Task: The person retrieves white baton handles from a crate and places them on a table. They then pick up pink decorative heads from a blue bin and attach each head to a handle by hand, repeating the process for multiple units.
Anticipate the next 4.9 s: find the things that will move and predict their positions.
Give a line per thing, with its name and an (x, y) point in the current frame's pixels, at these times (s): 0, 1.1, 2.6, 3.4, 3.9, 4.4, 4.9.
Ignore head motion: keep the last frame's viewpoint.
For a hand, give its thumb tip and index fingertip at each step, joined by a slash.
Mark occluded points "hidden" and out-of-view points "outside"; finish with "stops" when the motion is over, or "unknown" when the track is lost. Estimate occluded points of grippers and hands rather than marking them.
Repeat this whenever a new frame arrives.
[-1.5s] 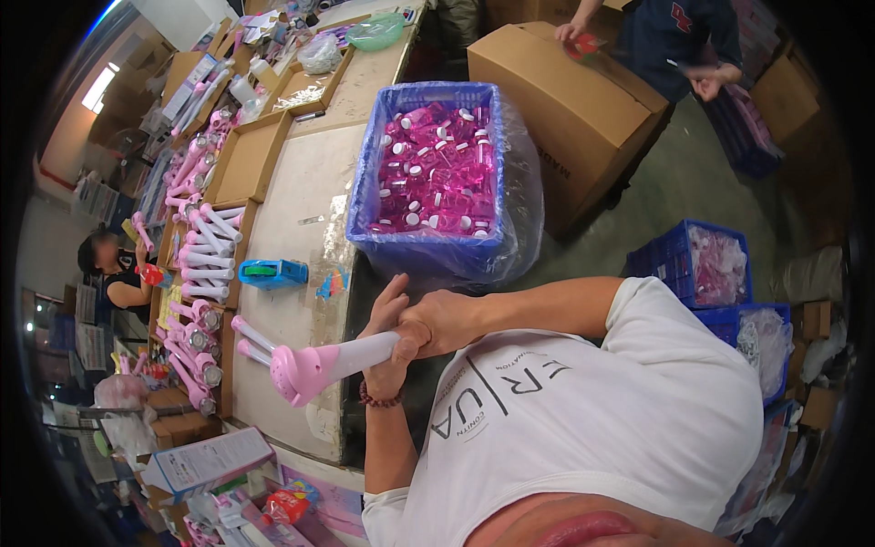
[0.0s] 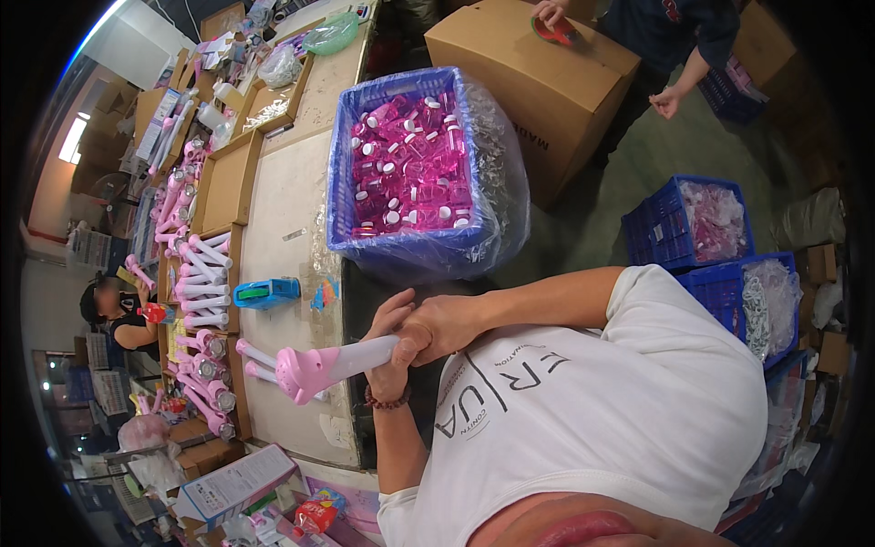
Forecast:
white baton with pink end: (361, 357) (334, 382) (345, 353) (358, 293) (358, 328) (295, 312) (211, 291)
salmon-brown wiping cloth: (417, 332) (446, 350) (466, 301) (463, 314) (445, 340) (378, 327) (258, 267)
left hand: (410, 345)/(406, 306) (341, 394)/(347, 378) (343, 334)/(349, 328) (373, 327)/(363, 310) (410, 403)/(411, 397) (380, 394)/(381, 389) (339, 375)/(341, 377)
right hand: (418, 365)/(411, 353) (468, 368)/(445, 371) (426, 286)/(441, 293) (446, 326)/(436, 312) (421, 354)/(418, 342) (343, 335)/(344, 326) (240, 287)/(244, 283)

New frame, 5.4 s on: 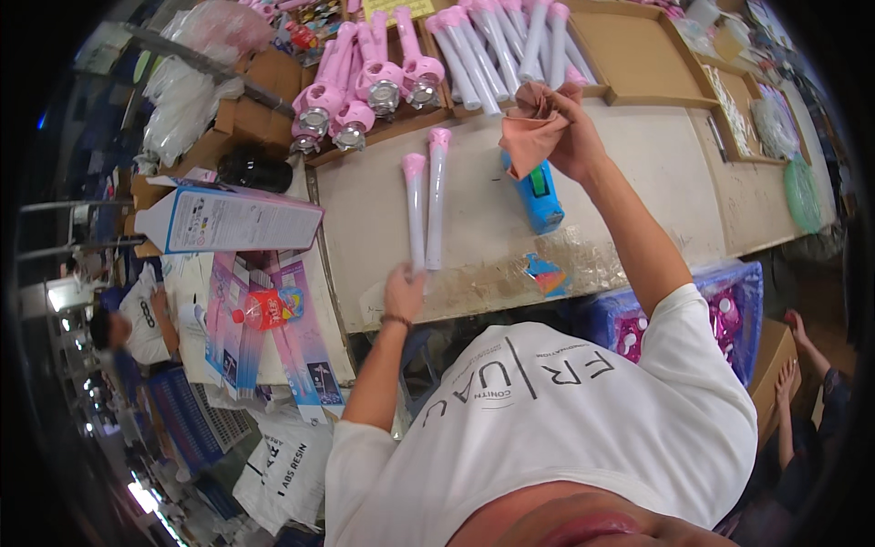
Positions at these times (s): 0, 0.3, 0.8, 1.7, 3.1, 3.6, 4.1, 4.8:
white baton with pink end: (416, 216) (416, 220) (480, 347) (531, 418) (578, 453) (599, 406) (616, 410) (539, 335)
salmon-brown wiping cloth: (530, 134) (596, 183) (523, 330) (566, 460) (625, 495) (630, 463) (559, 421) (542, 357)
left hand: (423, 270)/(411, 264) (423, 233)/(410, 230) (453, 344)/(447, 336) (485, 360)/(482, 348) (514, 398)/(512, 391) (564, 358)/(561, 340) (551, 420)/(562, 410) (502, 335)/(535, 274)
right hand: (550, 98)/(544, 94) (638, 164)/(610, 151) (525, 316)/(520, 291) (571, 439)/(554, 433) (700, 482)/(654, 478) (676, 473)/(699, 431) (575, 398)/(590, 357) (520, 324)/(528, 323)

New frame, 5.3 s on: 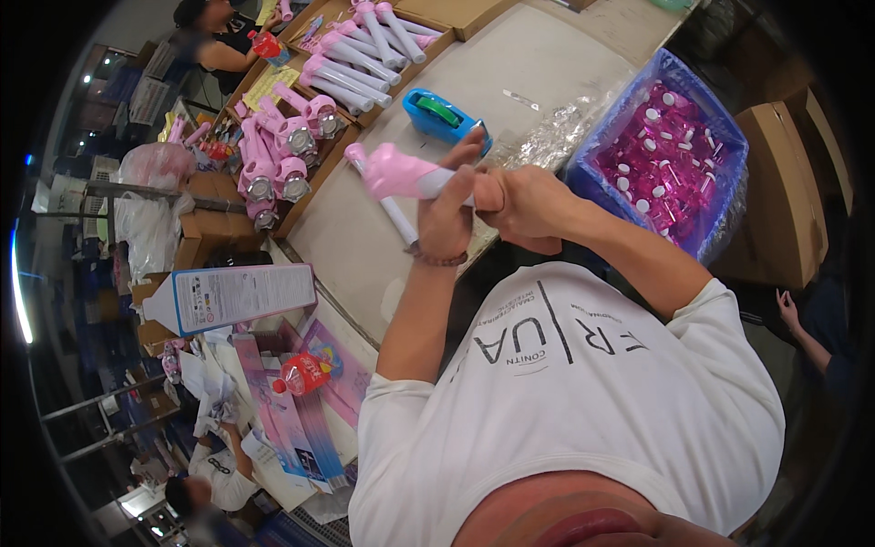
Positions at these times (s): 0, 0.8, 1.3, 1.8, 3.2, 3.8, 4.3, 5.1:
white baton with pink end: (458, 187) (406, 215) (370, 211) (402, 231) (354, 64) stops
white baton with pink end: (391, 208) (391, 208) (391, 208) (391, 208) (399, 174) (413, 210) (476, 218) (627, 232)
salmon-brown wiping cloth: (503, 212) (556, 231) (526, 233) (490, 249) (444, 86) (454, 133) (481, 149) (673, 184)
left hand: (461, 171)/(474, 146) (382, 208)/(398, 191) (331, 205)/(340, 190) (342, 212)/(356, 204) (412, 226)/(402, 219) (418, 269)/(411, 255) (460, 273)/(443, 267) (538, 283)/(540, 267)
right hand: (493, 219)/(496, 204) (525, 218)/(525, 218) (522, 224)/(540, 231) (489, 271)/(480, 232) (454, 53)/(426, 60) (455, 97)/(410, 100) (491, 155)/(489, 154) (702, 171)/(655, 178)

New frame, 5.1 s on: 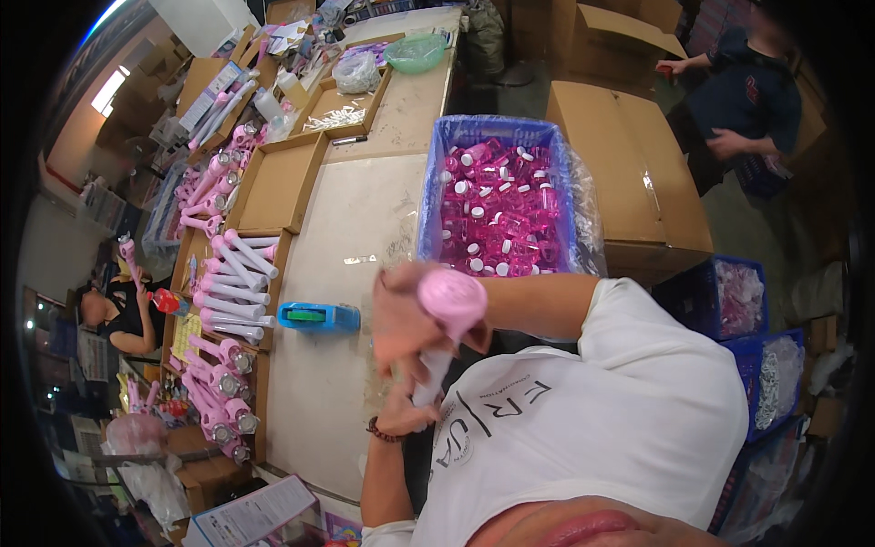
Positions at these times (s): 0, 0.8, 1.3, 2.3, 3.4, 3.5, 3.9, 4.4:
white baton with pink end: (435, 356) (383, 307) (376, 301) (322, 361) (320, 464) (301, 468) (267, 345) (231, 287)
salmon-brown wiping cloth: (407, 321) (386, 290) (366, 289) (336, 421) (387, 383) (385, 387) (351, 373) (276, 309)
left hand: (436, 410)/(433, 396) (406, 353)/(386, 355) (403, 355)/(383, 352) (409, 416)/(386, 387) (307, 451)/(307, 447) (276, 462)/(283, 456) (324, 413)/(311, 405) (405, 452)/(406, 455)
right hand: (425, 287)/(394, 328) (385, 210)/(362, 236) (361, 209)/(339, 244) (338, 432)/(330, 417) (356, 384)/(369, 379) (359, 390)/(370, 387) (317, 373)/(330, 366) (252, 304)/(264, 309)

